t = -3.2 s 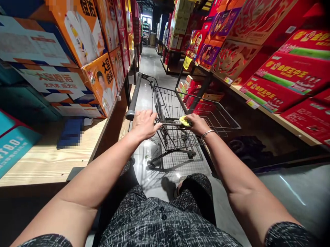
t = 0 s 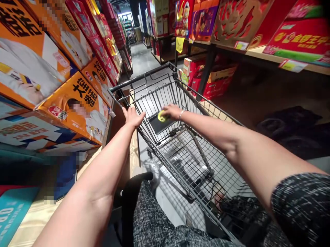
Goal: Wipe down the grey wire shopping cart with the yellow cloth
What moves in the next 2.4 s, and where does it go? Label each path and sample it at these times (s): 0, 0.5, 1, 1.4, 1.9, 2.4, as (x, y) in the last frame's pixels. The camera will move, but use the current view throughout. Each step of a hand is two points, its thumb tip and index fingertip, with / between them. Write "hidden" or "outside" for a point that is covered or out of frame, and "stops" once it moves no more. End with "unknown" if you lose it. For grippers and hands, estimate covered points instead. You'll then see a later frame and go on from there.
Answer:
grey wire shopping cart: (186, 141) (180, 134) (181, 134) (183, 132) (184, 132) (183, 135)
yellow cloth: (162, 115) (162, 125) (173, 125) (182, 125) (160, 142) (190, 89)
left hand: (145, 113)/(134, 108) (146, 117)/(138, 107) (150, 121)/(144, 109) (150, 122)/(145, 110) stops
right hand: (166, 119)/(161, 117) (166, 128)/(160, 126) unknown

